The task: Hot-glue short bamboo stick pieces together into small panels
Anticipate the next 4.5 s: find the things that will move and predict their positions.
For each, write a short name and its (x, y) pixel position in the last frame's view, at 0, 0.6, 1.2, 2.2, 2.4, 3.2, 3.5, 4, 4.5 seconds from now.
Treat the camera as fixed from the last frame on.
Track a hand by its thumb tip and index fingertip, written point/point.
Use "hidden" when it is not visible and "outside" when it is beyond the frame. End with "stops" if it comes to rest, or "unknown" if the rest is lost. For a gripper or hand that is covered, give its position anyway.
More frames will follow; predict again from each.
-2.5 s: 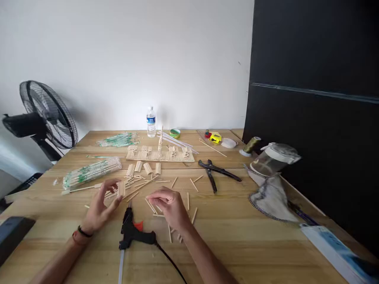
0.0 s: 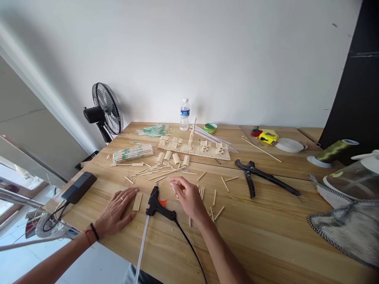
black hot glue gun: (158, 205) (158, 205) (164, 195) (189, 198) (190, 197) (192, 196) (190, 199) (184, 207) (187, 204)
small bamboo stick panel: (137, 202) (137, 202) (137, 202) (137, 202) (137, 202) (137, 202) (138, 202) (151, 200) (157, 194)
left hand: (134, 211)/(139, 190) (133, 211)/(139, 191) (132, 214)/(139, 194) (139, 183)/(141, 179) (144, 177)/(145, 176) (145, 195)/(145, 194) (139, 209)/(143, 189) (151, 207)/(151, 190) (157, 201)/(159, 185)
right hand: (173, 183)/(169, 181) (162, 205)/(162, 198) (167, 205)/(161, 195) (178, 197)/(185, 207) (179, 196)/(184, 204) (182, 193)/(187, 203) (179, 196)/(186, 206) (173, 206)/(179, 213) (177, 202)/(182, 209)

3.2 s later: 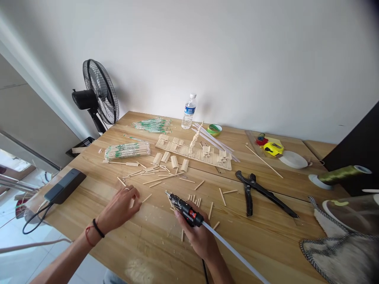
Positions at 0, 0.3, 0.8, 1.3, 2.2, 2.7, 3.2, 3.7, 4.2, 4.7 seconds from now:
black hot glue gun: (187, 211) (185, 213) (177, 221) (181, 219) (180, 218) (184, 224) (184, 228) (184, 228) stops
small bamboo stick panel: (131, 203) (129, 208) (144, 209) (150, 205) (153, 205) stops
short bamboo stick piece: (146, 200) (150, 207) stops
left hand: (138, 201)/(137, 200) (130, 216)/(135, 194) (142, 219)/(144, 198) (149, 215)/(153, 194) (150, 214)/(156, 196) (150, 218)/(155, 197) stops
right hand: (177, 209)/(181, 218) (174, 212)/(180, 221) (167, 223)/(172, 229) (171, 220)/(176, 226) (171, 222)/(173, 225) (174, 229)/(175, 218) (175, 234)/(176, 220) unknown

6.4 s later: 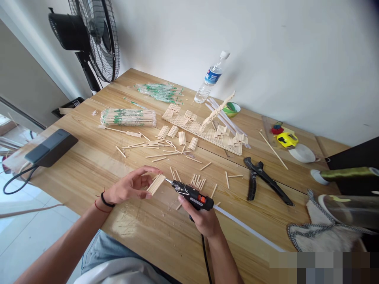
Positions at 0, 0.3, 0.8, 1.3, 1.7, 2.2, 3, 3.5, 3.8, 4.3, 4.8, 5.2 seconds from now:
black hot glue gun: (193, 196) (199, 193) (216, 182) (212, 183) stops
small bamboo stick panel: (156, 185) (156, 184) (138, 178) (138, 177) (138, 177) (141, 172) (142, 174) (142, 174) (142, 174) (142, 174) (147, 172) (181, 164)
short bamboo stick piece: hidden hidden (152, 181) (152, 181) (152, 181) (149, 176) (147, 175) (147, 175) (147, 176) (146, 175) (151, 173) (184, 166)
left hand: (151, 197)/(159, 173) (150, 197)/(158, 172) (137, 182)/(144, 170) (137, 183)/(143, 171) (131, 184)/(145, 170) (133, 179)/(149, 165) (133, 181)/(151, 169) (136, 181)/(150, 166) (138, 182)/(149, 165) (138, 183)/(149, 165) (144, 181)/(151, 159) (177, 172)/(180, 148)
right hand: (180, 195)/(180, 201) (186, 190)/(186, 197) (207, 184)/(215, 181) (164, 187)/(169, 178) (148, 187)/(149, 173) (148, 184)/(148, 169) (143, 185)/(145, 169) (143, 184)/(146, 167) (143, 185)/(146, 167) (142, 184)/(146, 166) (159, 175)/(161, 167) (181, 172)/(184, 156)

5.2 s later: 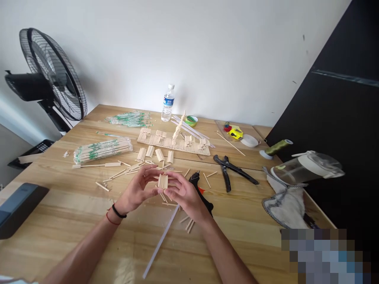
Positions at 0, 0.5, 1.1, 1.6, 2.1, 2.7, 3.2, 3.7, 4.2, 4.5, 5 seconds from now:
small bamboo stick panel: (163, 181) (168, 183) (168, 187) (167, 188) (167, 189) (165, 187) (165, 187) (165, 187) (165, 187) (165, 186) (165, 183)
left hand: (161, 191)/(158, 167) (165, 196)/(162, 168) (166, 201)/(162, 172) (162, 200)/(165, 175) (161, 199)/(167, 177) (156, 194)/(163, 177) (155, 195)/(162, 179) (155, 193)/(162, 178) (160, 195)/(162, 179) (163, 196)/(162, 178) (166, 197)/(161, 176)
right hand: (164, 189)/(164, 174) (168, 196)/(172, 173) (169, 198)/(170, 179) (170, 190)/(168, 201) stops

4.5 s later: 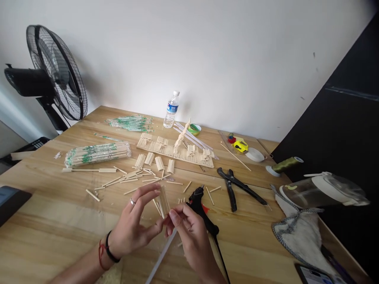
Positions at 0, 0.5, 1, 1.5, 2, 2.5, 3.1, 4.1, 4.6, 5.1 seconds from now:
small bamboo stick panel: (163, 202) (164, 199) (164, 200) (165, 198) (165, 199) (166, 202) (166, 202) (136, 179) (114, 167) (110, 163)
left hand: (160, 213)/(161, 193) (163, 215)/(160, 189) (163, 215)/(160, 187) (164, 216)/(160, 184) (163, 217)/(161, 185) (163, 219)/(161, 187) (163, 219)/(161, 187) (135, 178)/(142, 175) (112, 166)/(117, 161) (100, 165)/(109, 159)
right hand: (170, 209)/(167, 221) (172, 210)/(168, 221) (177, 209)/(177, 227) (174, 210)/(170, 217) (172, 209)/(171, 226) (162, 216)/(160, 226) (165, 212)/(162, 222) (163, 223)/(156, 232) (140, 186)/(134, 187) (133, 187)/(129, 187)

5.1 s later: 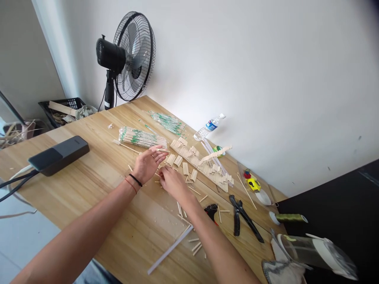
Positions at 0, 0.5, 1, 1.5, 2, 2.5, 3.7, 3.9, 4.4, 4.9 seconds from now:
black hot glue gun: (211, 211) (211, 211) (211, 211) (211, 218) (218, 214) (192, 217) (192, 220) (192, 221) (193, 222) (195, 226)
small bamboo stick panel: (162, 151) (162, 153) (167, 190) (161, 199) (162, 197) (167, 192) (172, 189) stops
short bamboo stick piece: hidden (157, 199) (165, 203) stops
left hand: (155, 149)/(161, 147) (156, 149)/(166, 149) (162, 200)/(170, 183) (154, 206)/(170, 194) (154, 202)/(171, 193) (161, 197)/(175, 187) (167, 196)/(178, 184) stops
right hand: (162, 176)/(158, 175) (163, 197)/(157, 196) (186, 207)/(180, 204) (211, 228)/(214, 217) (212, 220)/(215, 214) (186, 214)/(182, 222) (184, 219)/(182, 228) (184, 220)/(181, 228) (184, 220)/(182, 229) (182, 226)/(184, 221)

